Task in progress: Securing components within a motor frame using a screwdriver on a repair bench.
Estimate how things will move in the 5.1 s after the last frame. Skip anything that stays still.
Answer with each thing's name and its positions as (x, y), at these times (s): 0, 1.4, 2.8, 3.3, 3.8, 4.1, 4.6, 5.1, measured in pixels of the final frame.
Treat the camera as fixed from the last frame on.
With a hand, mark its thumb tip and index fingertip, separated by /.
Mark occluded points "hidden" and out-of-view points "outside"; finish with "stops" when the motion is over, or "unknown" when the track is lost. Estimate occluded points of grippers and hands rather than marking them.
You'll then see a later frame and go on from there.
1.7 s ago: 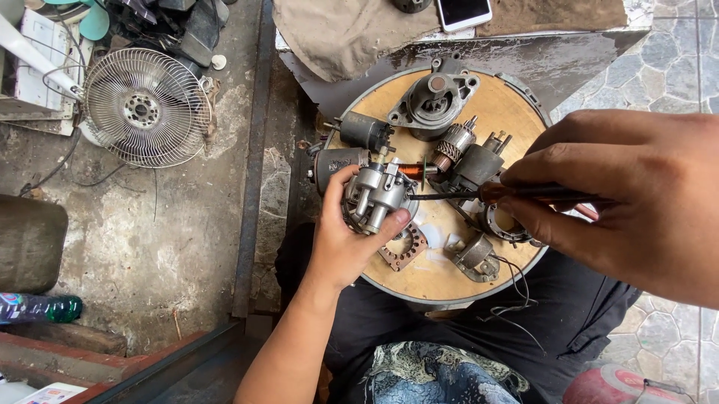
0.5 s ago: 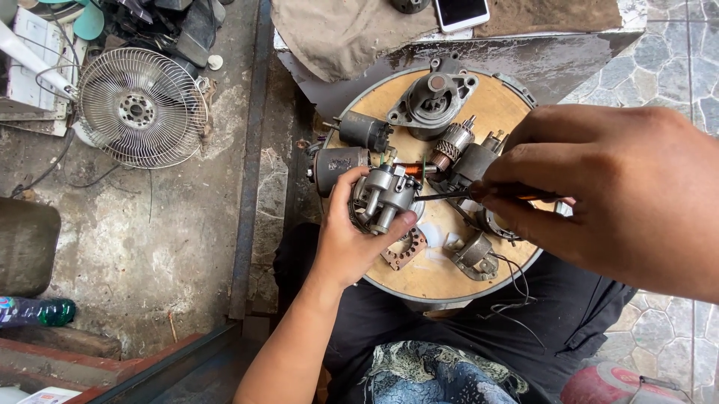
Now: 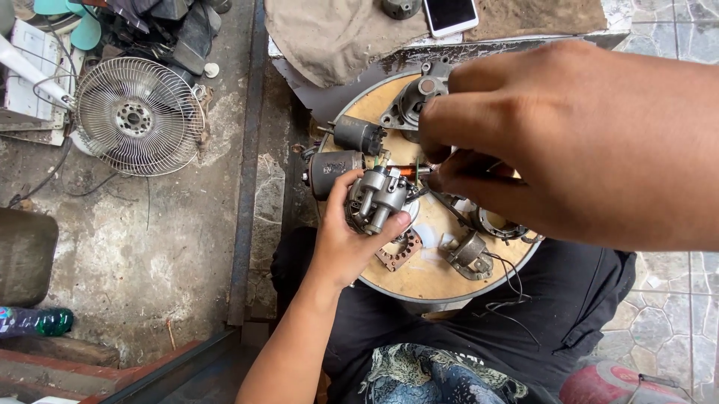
silver metal motor frame: (380, 199) (363, 202) (371, 206) (371, 208) (365, 197) (358, 192) (367, 199) (370, 197)
screwdriver with amber handle: (466, 174) (418, 198) (421, 206) (423, 209) (481, 108) (465, 93) stops
left hand: (404, 221)/(372, 178) (392, 226)/(351, 179) (398, 228)/(358, 183) (401, 229)/(358, 185) (383, 219)/(352, 172) (363, 210)/(352, 161) (386, 226)/(355, 170) (393, 227)/(359, 170)
right hand: (447, 179)/(463, 166) (402, 211)/(399, 192) (419, 209)/(405, 194) (420, 211)/(405, 195) (471, 143)/(459, 85) (481, 72)/(484, 55) (444, 126)/(478, 72) (440, 125)/(471, 62)

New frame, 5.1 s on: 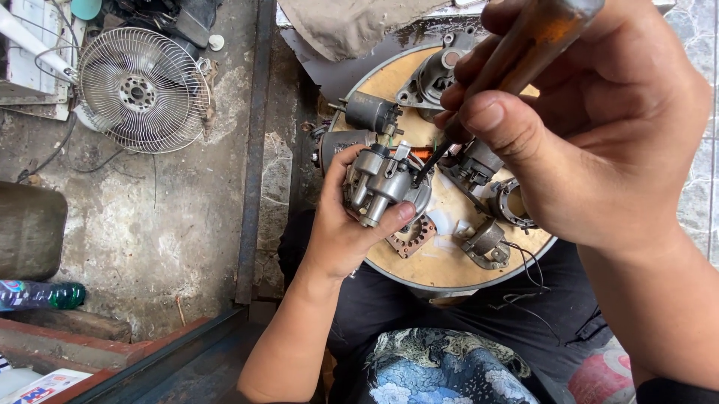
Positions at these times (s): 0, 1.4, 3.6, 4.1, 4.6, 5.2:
silver metal motor frame: (384, 184) (387, 178) (385, 173) (387, 177) (375, 187) (367, 215)
screwdriver with amber handle: (506, 73) (526, 70) hidden hidden (629, 54) (453, 213)
left hand: (409, 217)/(373, 155) (416, 205)/(371, 152) (410, 199)/(370, 150) (412, 202)/(372, 153) (399, 212)/(353, 160) (403, 236)/(337, 196)
right hand: (476, 107)/(518, 31) (458, 106)/(584, 40) unknown

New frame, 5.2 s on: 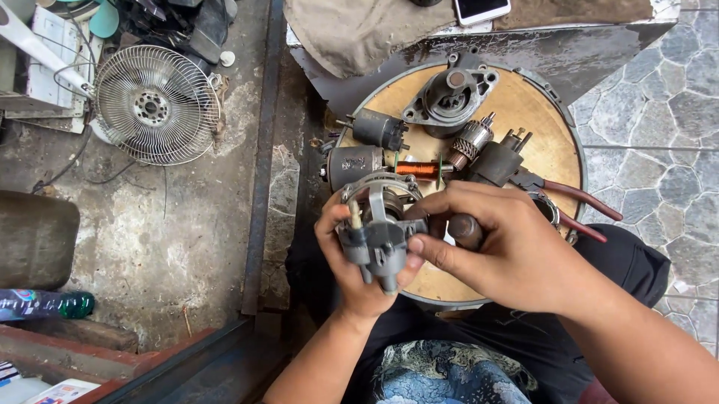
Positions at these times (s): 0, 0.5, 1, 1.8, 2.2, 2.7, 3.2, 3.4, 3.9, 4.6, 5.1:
silver metal motor frame: (379, 230) (391, 233) (394, 235) (395, 239) (399, 239) (395, 220) stops
screwdriver with amber handle: (464, 230) (483, 255) (506, 224) (499, 230) (490, 243) (473, 233) (477, 224) (483, 227) (480, 225) (491, 220) (489, 225)
left hand: (413, 251)/(349, 212) (429, 252)/(362, 215) (428, 257)/(365, 213) (432, 259)/(368, 216) (437, 257)/(371, 215) (431, 242)/(371, 198) (430, 242)/(374, 195) stops
right hand: (412, 242)/(409, 222) (441, 241)/(438, 220) (450, 231)/(442, 223) (444, 241)/(440, 233) (440, 246)/(437, 236) (438, 224)/(433, 207) (430, 229)/(425, 202) (435, 228)/(430, 208) (433, 221)/(428, 204) (437, 228)/(436, 201) (436, 224)/(436, 210)

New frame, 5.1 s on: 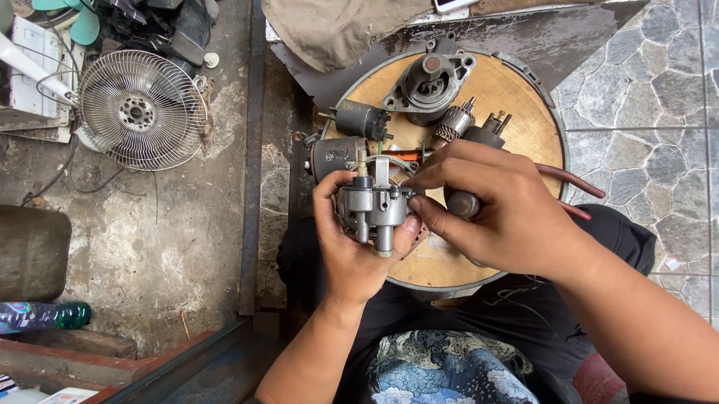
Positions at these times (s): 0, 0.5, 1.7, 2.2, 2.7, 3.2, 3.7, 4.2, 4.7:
silver metal motor frame: (377, 203) (370, 198) (366, 193) stops
screwdriver with amber handle: (463, 203) (457, 195) (455, 182) (455, 180) (456, 181) (455, 182) (456, 181) (459, 187) (453, 179)
left hand: (415, 226)/(355, 181) (406, 220)/(349, 175) (403, 213)/(343, 169) stops
right hand: (412, 206)/(411, 192) (406, 198)/(407, 178) (401, 189)/(409, 181) (402, 188)/(411, 178) (400, 193)/(411, 180) (402, 193)/(412, 178) (403, 190)/(414, 178) (405, 196)/(417, 184) (399, 189)/(413, 181)

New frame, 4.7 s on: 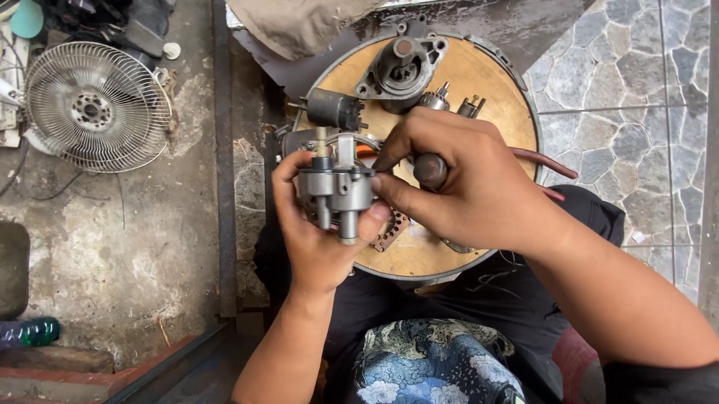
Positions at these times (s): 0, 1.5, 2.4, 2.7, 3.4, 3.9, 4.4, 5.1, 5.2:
silver metal motor frame: (339, 187) (307, 215) (325, 212) (327, 212) (342, 206) (353, 205) (360, 200) stops
screwdriver with amber handle: (429, 169) (374, 189) (374, 189) (374, 189) hidden hidden hidden hidden hidden
left hand: (382, 211)/(314, 162) (334, 238)/(274, 196) (353, 236)/(292, 193) (361, 230)/(296, 190) (388, 244)/(318, 186) (400, 243)/(325, 184) (407, 245)/(332, 182) stops
right hand: (373, 183)/(388, 173) (420, 168)/(391, 175) (426, 198)/(431, 214) (430, 201)/(431, 211) (396, 229)/(381, 219) (413, 222)/(391, 213) (403, 225)/(404, 212) (400, 219)/(404, 207) (400, 220)/(405, 202)

